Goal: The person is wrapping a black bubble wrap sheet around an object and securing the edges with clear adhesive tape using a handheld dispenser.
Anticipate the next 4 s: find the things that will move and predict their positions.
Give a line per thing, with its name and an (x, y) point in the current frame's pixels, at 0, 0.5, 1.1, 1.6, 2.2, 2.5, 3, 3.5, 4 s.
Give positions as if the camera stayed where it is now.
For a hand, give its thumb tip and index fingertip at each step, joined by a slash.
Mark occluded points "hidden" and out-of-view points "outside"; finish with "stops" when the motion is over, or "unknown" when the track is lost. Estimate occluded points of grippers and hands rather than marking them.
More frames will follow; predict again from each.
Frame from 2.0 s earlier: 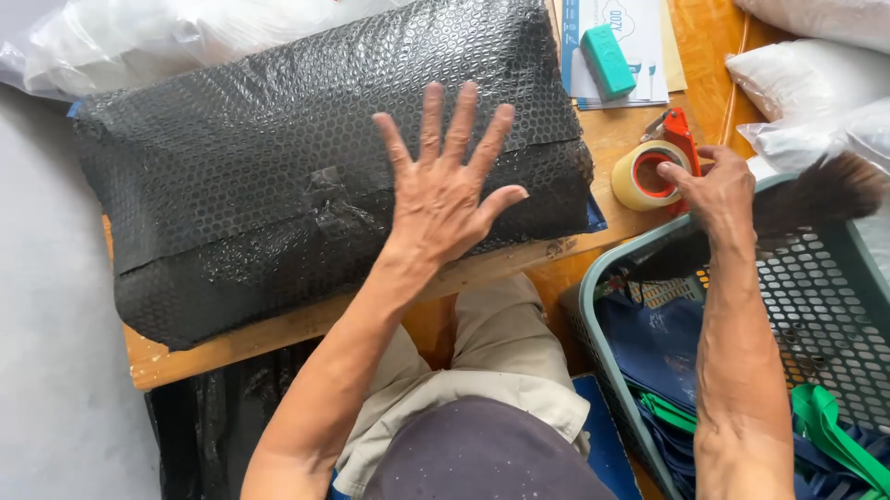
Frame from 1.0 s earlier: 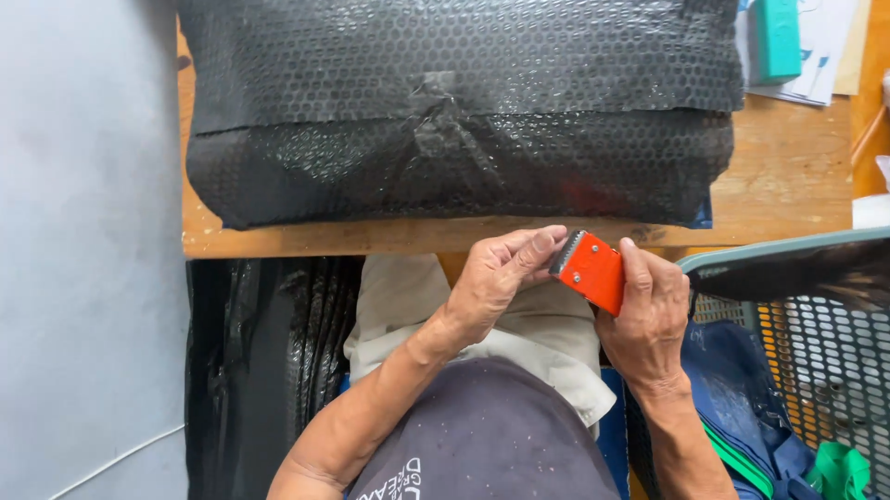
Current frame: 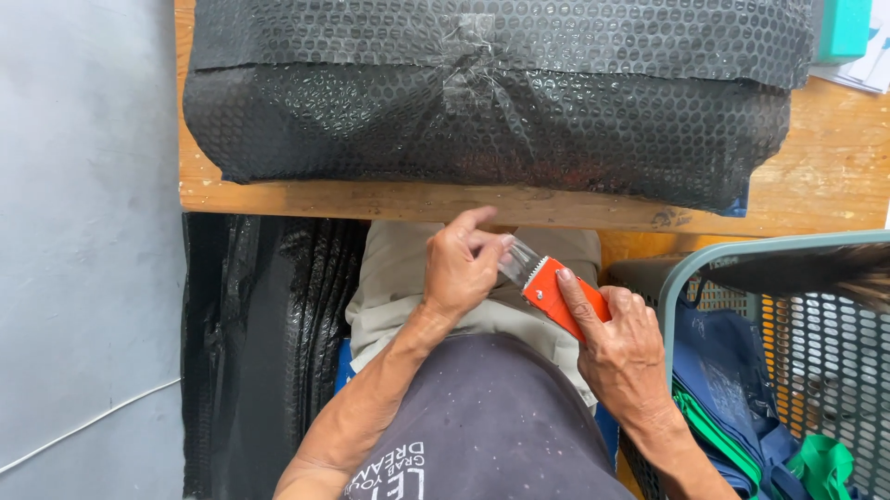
red tape dispenser with clear tape roll: (567, 299) (550, 299) (571, 266) outside (853, 169) stops
strip of clear adhesive tape: (516, 260) (512, 264) (588, 249) (696, 228) (689, 242) (697, 249) (845, 278) (841, 146) (793, 70)
left hand: (508, 235)/(498, 211) (509, 247)/(504, 197) (617, 312)/(670, 289) (658, 209)/(650, 132) (629, 179)/(643, 142) (673, 170)/(691, 149) (752, 82)/(828, 12) (758, 89)/(804, 30) (737, 61)/outside
right hand: (606, 318)/(565, 277) (577, 318)/(544, 278) (564, 265)/(595, 296) (868, 240)/outside (886, 150)/outside (724, 250)/(687, 217) (852, 295)/(840, 303) (872, 161)/(840, 152) (830, 104)/(788, 98)

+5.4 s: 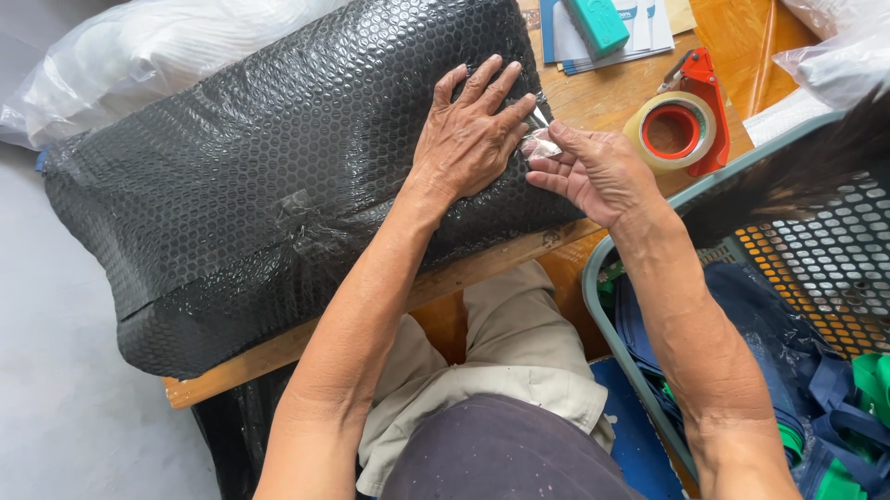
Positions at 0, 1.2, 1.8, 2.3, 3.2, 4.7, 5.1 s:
strip of clear adhesive tape: (540, 131) (531, 122) (523, 121) (512, 118) (520, 115) (529, 122) (532, 123)
left hand: (522, 126)/(533, 100) (549, 159)/(523, 60) (551, 177)/(513, 54) (550, 183)/(502, 48) (513, 120)/(494, 36) (525, 118)/(513, 48) (526, 120)/(513, 48)
right hand: (551, 126)/(542, 136) (529, 106)/(544, 80) (526, 132)/(534, 89) (503, 92)/(531, 65) (497, 107)/(533, 66) (548, 113)/(550, 91) (542, 148)/(544, 108)

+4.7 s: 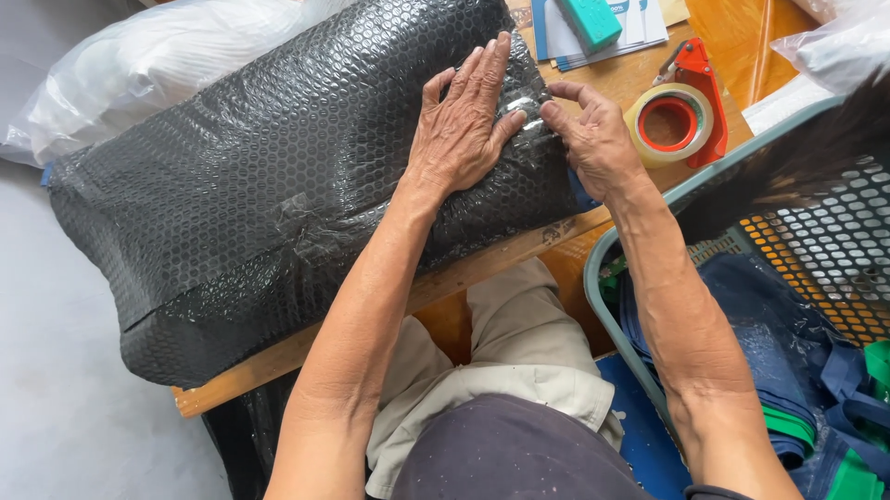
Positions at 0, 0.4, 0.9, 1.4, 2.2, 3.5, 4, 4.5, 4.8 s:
black bubble-wrapped package: (309, 186) (309, 186) (309, 186) (309, 186) (309, 186) (342, 168) (336, 168) (334, 168) (352, 166)
strip of clear adhesive tape: (523, 114) (524, 114) (519, 112) (513, 115) (516, 118) (546, 77) stops
left hand: (521, 114)/(506, 44) (522, 116)/(507, 45) (542, 163)/(504, 45) (546, 189)/(497, 44) (514, 120)/(516, 61) (150, 302)/(145, 288) (124, 309)/(176, 273) (185, 292)/(182, 294) (212, 281)/(213, 268)
right hand: (544, 107)/(546, 86) (539, 143)/(540, 104) (536, 117)/(542, 93) (491, 99)/(508, 72) (508, 102)/(511, 89) (531, 81)/(548, 71) (366, 117)/(363, 67) (269, 254)/(226, 226) (299, 236)/(269, 192)

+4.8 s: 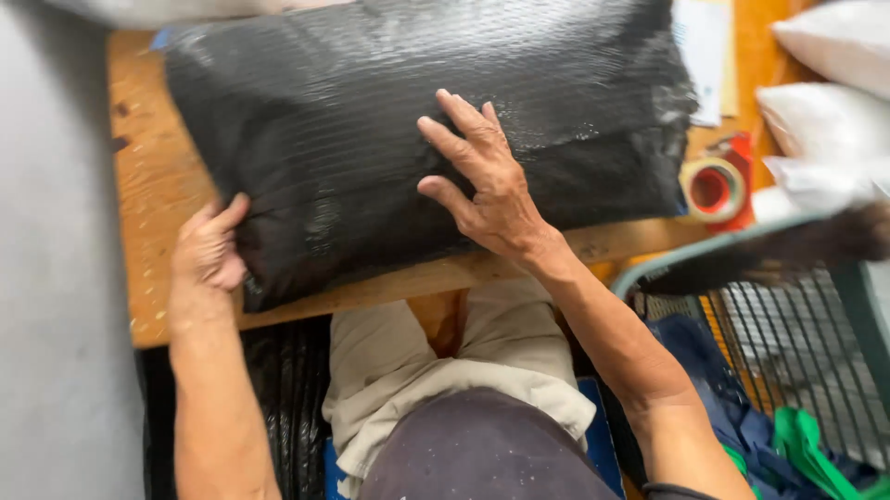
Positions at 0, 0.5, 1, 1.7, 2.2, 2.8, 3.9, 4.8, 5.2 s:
black bubble-wrapped package: (431, 136) (422, 138) (456, 133) stops
red tape dispenser with clear tape roll: (719, 185) (709, 191) (722, 237) (494, 329) (487, 339) (489, 342) (482, 262) (468, 233) (567, 99)
strip of clear adhesive tape: hidden hidden hidden hidden hidden hidden (412, 223) (408, 189) hidden
left hand: (247, 198)/(245, 185) (246, 199)/(244, 192) (280, 259)/(241, 251) (462, 320)/(457, 297) (433, 309)/(443, 299) (444, 327)/(437, 302) (386, 190)/(378, 146) (383, 163)/(380, 110) (546, 51)/outside
right hand: (421, 179)/(425, 125) (692, 197)/(716, 189) (738, 260)/(779, 226) (524, 334)/(507, 310) (521, 340)/(499, 319) (504, 343)/(496, 320) (508, 281)/(477, 241) (505, 256)/(459, 208) (555, 114)/(568, 76)

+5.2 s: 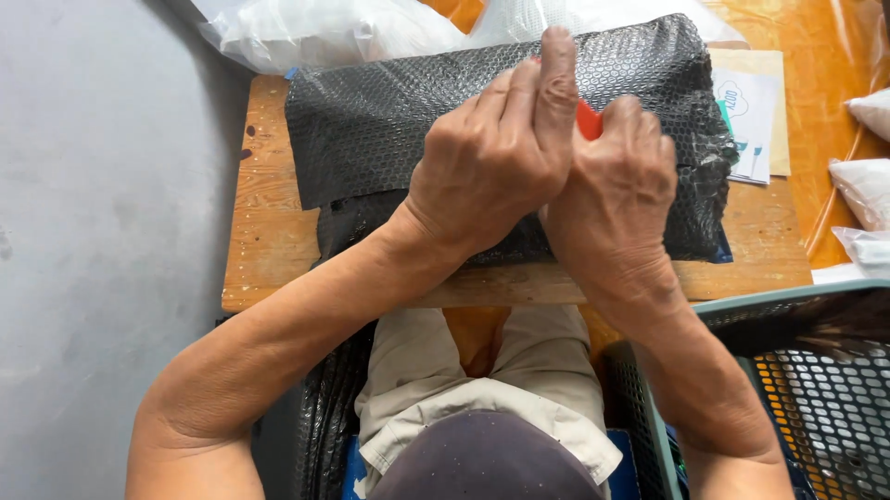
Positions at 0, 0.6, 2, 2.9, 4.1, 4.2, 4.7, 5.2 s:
red tape dispenser with clear tape roll: (587, 122) (777, 107) (735, 244) stops
strip of clear adhesive tape: hidden hidden (382, 183) (307, 188) (315, 209) (316, 208) (325, 201) (327, 202)
left hand: (559, 78)/(562, 34) outside (366, 177)/(310, 142) (311, 191)/(309, 193) (302, 194)/(301, 193) (289, 194)/(302, 191) (316, 202)/(307, 200) (318, 203)/(301, 203)
right hand: (576, 134)/(585, 102) (787, 133)/(837, 42) (387, 169)/(393, 167) (293, 186)/(296, 175) (316, 212)/(316, 197) (318, 211)/(320, 197) (320, 185)/(275, 92) (312, 164)/(318, 96)

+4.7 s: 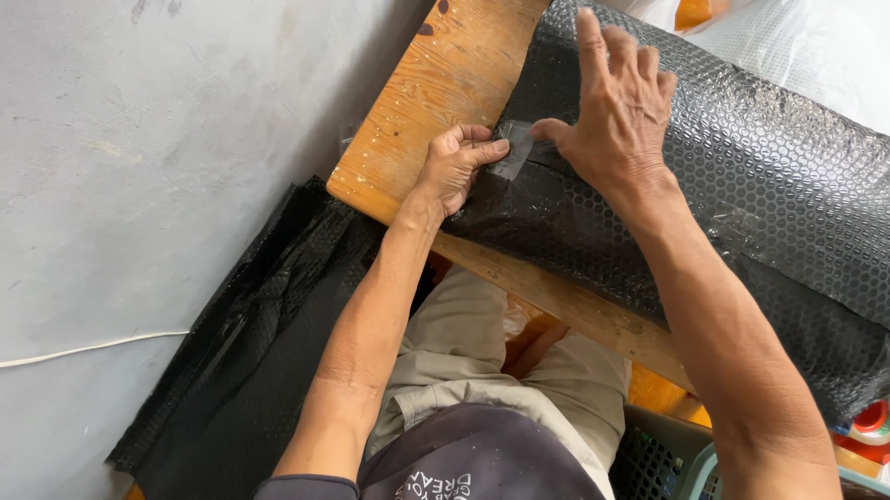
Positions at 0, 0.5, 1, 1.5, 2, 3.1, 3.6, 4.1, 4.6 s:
black bubble-wrapped package: (709, 211) (709, 211) (709, 211) (709, 211) (709, 211) (709, 211) (709, 211) (730, 218) (707, 205)
left hand: (505, 146)/(486, 134) (503, 147)/(480, 134) (524, 132)/(500, 122) (493, 102)/(501, 127) (524, 141)/(513, 143) (503, 158)/(500, 163) (613, 150)/(602, 92) (585, 100)/(542, 62) (595, 173)/(545, 96)
right hand: (532, 135)/(588, 13) (535, 106)/(603, 39) (531, 111)/(586, 46) (518, 131)/(578, 52) (530, 119)/(577, 53) (535, 118)/(579, 54) (673, 107)/(729, 55) (755, 165)/(829, 139) (744, 188)/(781, 113)

